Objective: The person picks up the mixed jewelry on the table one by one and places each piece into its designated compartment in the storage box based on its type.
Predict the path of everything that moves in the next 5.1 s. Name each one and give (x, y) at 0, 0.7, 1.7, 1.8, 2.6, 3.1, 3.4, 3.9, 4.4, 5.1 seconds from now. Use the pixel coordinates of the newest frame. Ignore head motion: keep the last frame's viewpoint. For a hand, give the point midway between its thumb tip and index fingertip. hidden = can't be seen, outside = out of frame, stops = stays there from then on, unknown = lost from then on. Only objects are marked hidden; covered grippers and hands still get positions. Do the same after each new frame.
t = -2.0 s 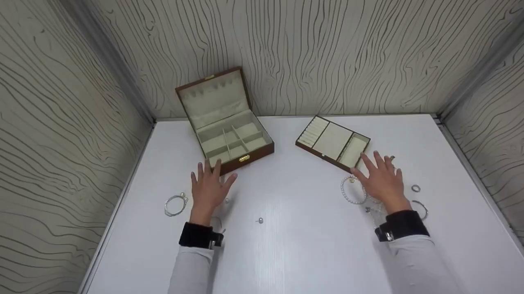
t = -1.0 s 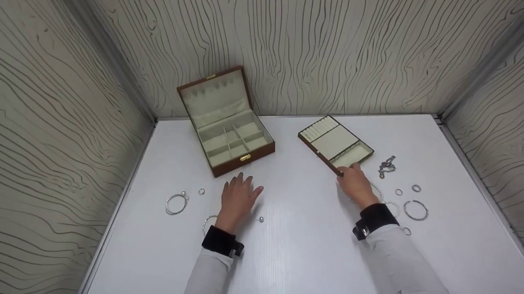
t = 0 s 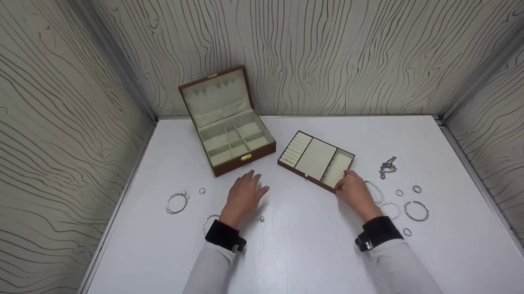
brown jewelry tray with cream lining: (316, 160) (306, 171) (299, 180) (297, 182) stops
left hand: (270, 188) (282, 181) (282, 194) (281, 195) (271, 195) stops
right hand: (343, 197) (343, 198) (339, 194) (338, 196) (340, 201) (349, 195) (385, 189) (418, 192) (419, 196) (424, 203)

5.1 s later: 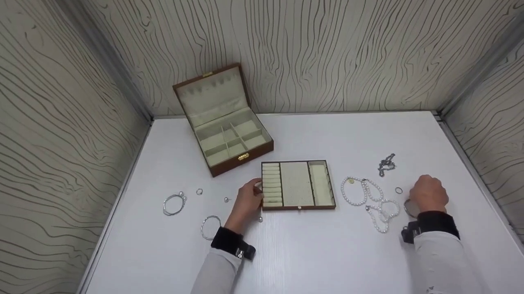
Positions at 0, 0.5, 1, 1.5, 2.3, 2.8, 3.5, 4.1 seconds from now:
thick silver ring: hidden (381, 173) (334, 176) (303, 187) (272, 199) stops
right hand: (423, 200) (386, 181) (339, 181) (308, 194) (279, 207) stops

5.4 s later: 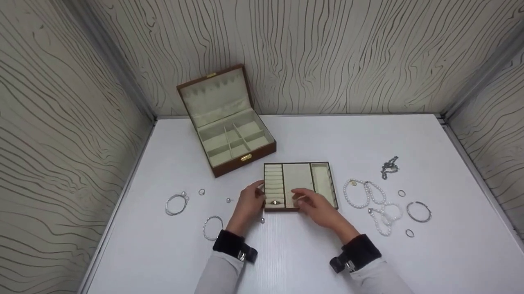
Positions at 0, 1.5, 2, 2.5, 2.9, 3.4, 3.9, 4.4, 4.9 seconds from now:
thin gold ring: (401, 193) (401, 193) (401, 193) (398, 190) (365, 176) (337, 175) (299, 189) (277, 195) (275, 196)
right hand: (302, 204) (406, 198) (406, 199) (401, 196) (372, 180) (345, 178) (305, 195) (285, 202) (282, 203)

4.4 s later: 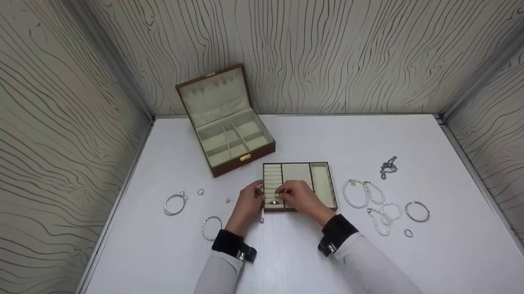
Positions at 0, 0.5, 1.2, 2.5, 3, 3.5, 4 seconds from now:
right hand: (284, 202) (281, 203) (279, 205) (279, 203) (279, 204) (287, 201) (331, 203)

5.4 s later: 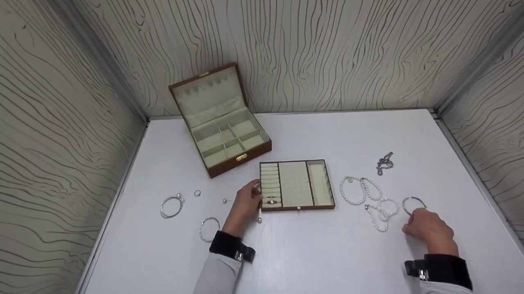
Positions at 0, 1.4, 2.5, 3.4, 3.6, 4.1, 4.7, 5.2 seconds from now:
thin silver ring: hidden (395, 216) (321, 181) (277, 191) (274, 192) stops
right hand: (414, 234) (404, 226) (328, 187) (284, 197) (281, 198) stops

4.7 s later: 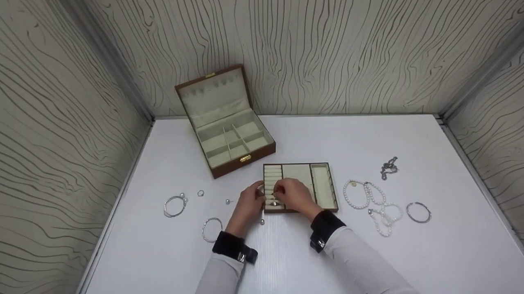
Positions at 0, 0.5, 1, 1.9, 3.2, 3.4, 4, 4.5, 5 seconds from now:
left hand: (271, 195) (270, 195) (270, 196) (271, 196) (264, 196) (250, 193) (205, 196) (206, 204) (205, 208)
right hand: (282, 201) (283, 201) (283, 200) (324, 193) (339, 191) stops

